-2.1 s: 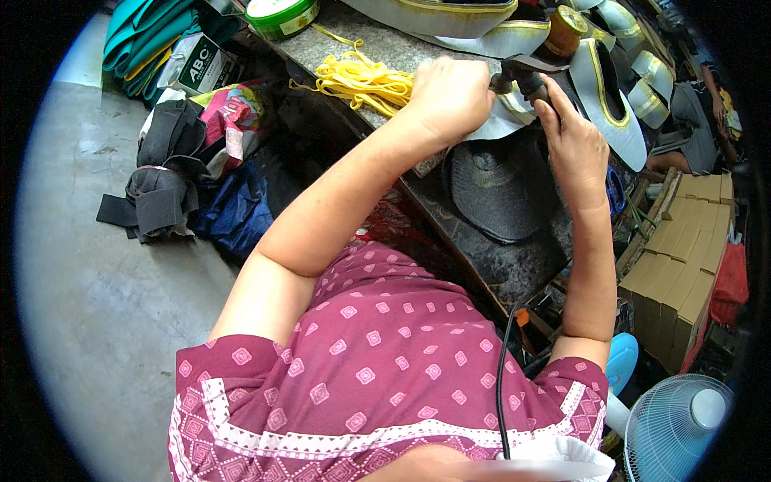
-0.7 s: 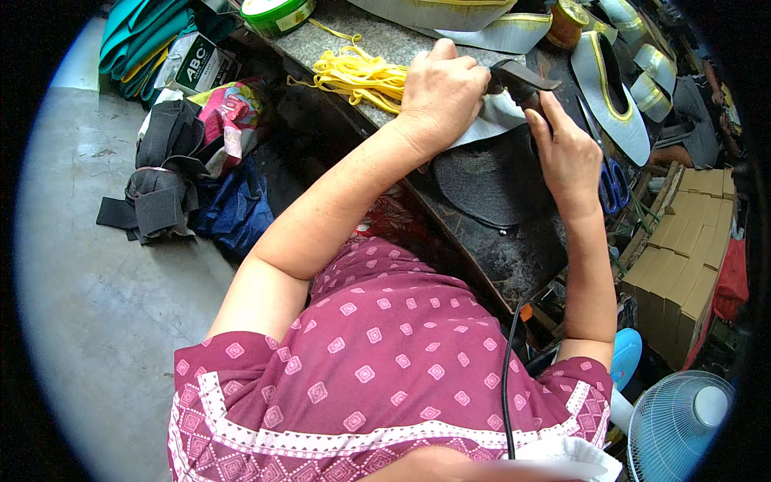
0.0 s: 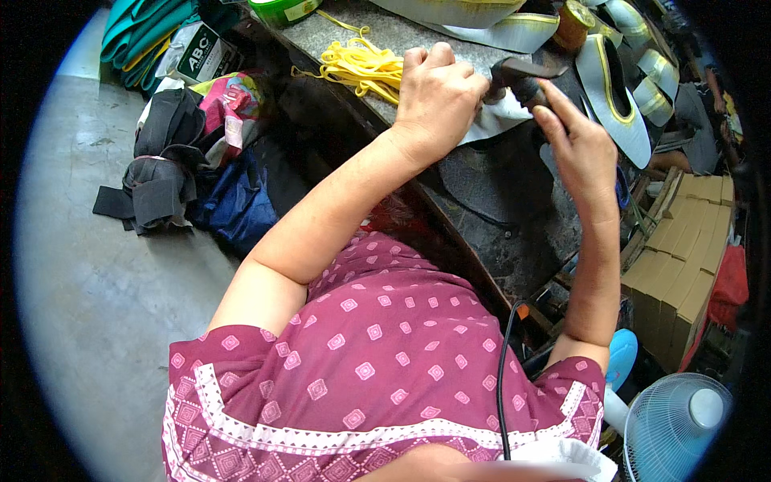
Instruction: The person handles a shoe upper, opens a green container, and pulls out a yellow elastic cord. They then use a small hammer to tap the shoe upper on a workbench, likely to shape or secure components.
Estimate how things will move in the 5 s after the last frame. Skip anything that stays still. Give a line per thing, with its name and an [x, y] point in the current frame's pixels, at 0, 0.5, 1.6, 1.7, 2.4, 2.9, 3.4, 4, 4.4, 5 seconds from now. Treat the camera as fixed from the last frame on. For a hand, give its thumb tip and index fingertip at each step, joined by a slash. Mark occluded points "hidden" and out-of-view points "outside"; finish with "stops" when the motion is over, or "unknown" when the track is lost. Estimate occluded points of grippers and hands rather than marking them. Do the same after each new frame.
claw hammer with dark handle: [530, 93] [528, 93] [625, 76] [633, 83] [581, 48] [550, 85] [547, 94] [538, 83] [530, 85] [526, 89]
grey shoe upper with yellow trim: [494, 130] [493, 130] [534, 141] [540, 150] [515, 133] [489, 113] [494, 119] [493, 118] [489, 120] [488, 122]
left hand: [475, 99]/[472, 96] [468, 109]/[466, 97] [508, 120]/[495, 108] [518, 128]/[504, 117] [501, 107]/[494, 96] [465, 82]/[462, 78] [474, 82]/[472, 77] [477, 88]/[481, 85] [471, 85]/[472, 79] [470, 95]/[473, 90]
right hand: [533, 106]/[541, 80] [534, 111]/[542, 85] [589, 100]/[606, 60] [596, 104]/[605, 69] [567, 65]/[577, 50] [552, 104]/[557, 73] [550, 115]/[556, 87] [541, 96]/[547, 75] [533, 104]/[542, 81] [532, 105]/[537, 74]

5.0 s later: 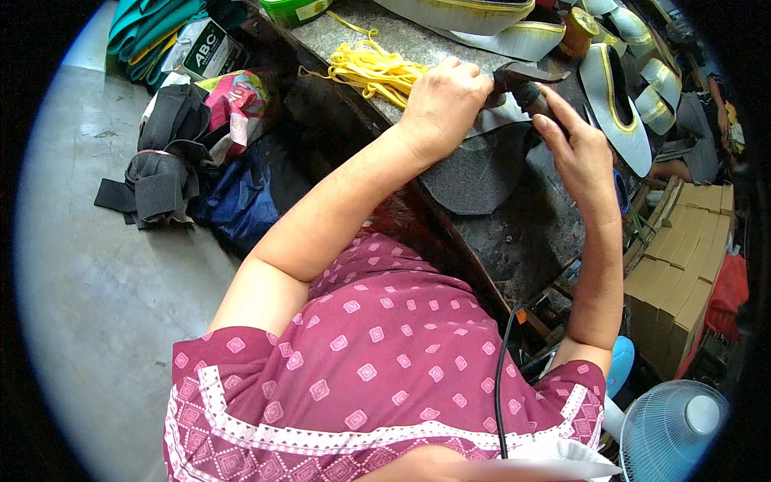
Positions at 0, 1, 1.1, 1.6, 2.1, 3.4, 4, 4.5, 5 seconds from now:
claw hammer with dark handle: [530, 96] [537, 91] [553, 86] [557, 82] [600, 99] [548, 80] [528, 91] [592, 71] [525, 102]
grey shoe upper with yellow trim: [492, 128] [492, 125] [495, 122] [501, 119] [530, 153] [505, 120] [501, 120] [510, 116] [501, 125]
left hand: [475, 101]/[477, 95] [470, 107]/[466, 103] [471, 107]/[467, 102] [471, 106]/[465, 89] [530, 120]/[515, 113] [482, 100]/[480, 95] [483, 102]/[478, 94] [476, 107]/[475, 105] [479, 107]/[475, 100]
right hand: [535, 112]/[542, 81] [539, 107]/[548, 80] [547, 102]/[560, 75] [548, 107]/[557, 82] [572, 122]/[574, 85] [558, 94]/[565, 71] [540, 102]/[547, 79] [566, 89]/[571, 61] [538, 113]/[544, 90]

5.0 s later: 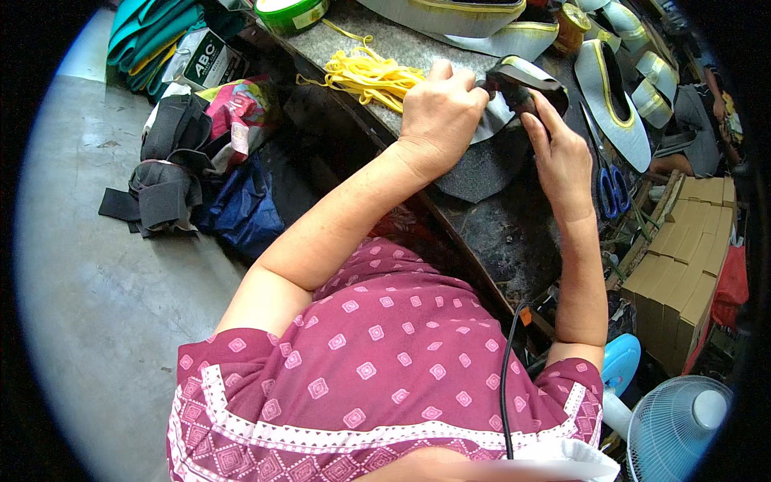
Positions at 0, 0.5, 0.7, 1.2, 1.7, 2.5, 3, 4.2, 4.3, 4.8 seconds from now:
claw hammer with dark handle: [520, 101] [628, 154] [649, 168] [592, 127] [531, 89] [532, 96] [537, 94] [531, 103] stops
grey shoe upper with yellow trim: [496, 125] [523, 135] [483, 94] [451, 55] [456, 55] [454, 69] [449, 84] [461, 82] stops
left hand: [475, 108]/[471, 101] [538, 129]/[524, 105] [524, 54]/[515, 20] [489, 102]/[487, 83] [472, 102]/[471, 95] [476, 101]/[480, 97] [513, 198]/[524, 173] [473, 111]/[477, 95] [473, 114]/[476, 95] [471, 116]/[476, 107]
right hand: [533, 112]/[539, 89] [629, 169]/[635, 142] [648, 186]/[653, 157] [590, 144]/[596, 120] [534, 100]/[543, 79] [540, 107]/[548, 84] [541, 107]/[546, 85] [539, 117]/[544, 93] stops

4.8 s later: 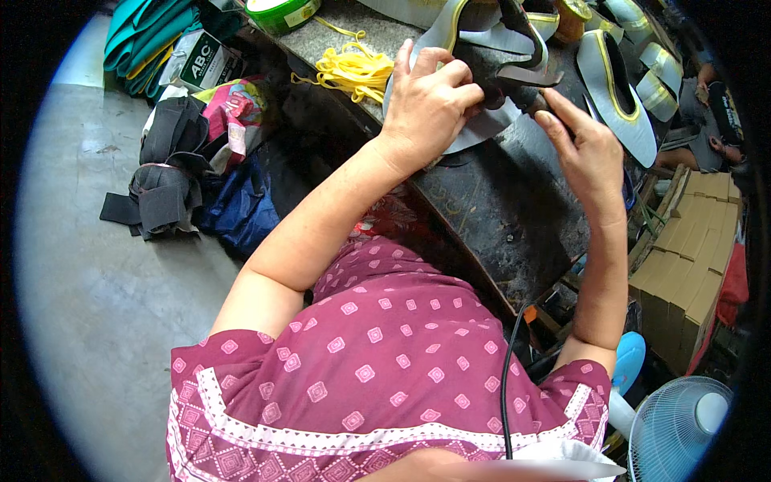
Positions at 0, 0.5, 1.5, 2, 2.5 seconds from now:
left hand: [471, 111]/[476, 102] [475, 184]/[483, 143] [460, 106]/[468, 88] [459, 104]/[462, 99] [460, 107]/[462, 95]

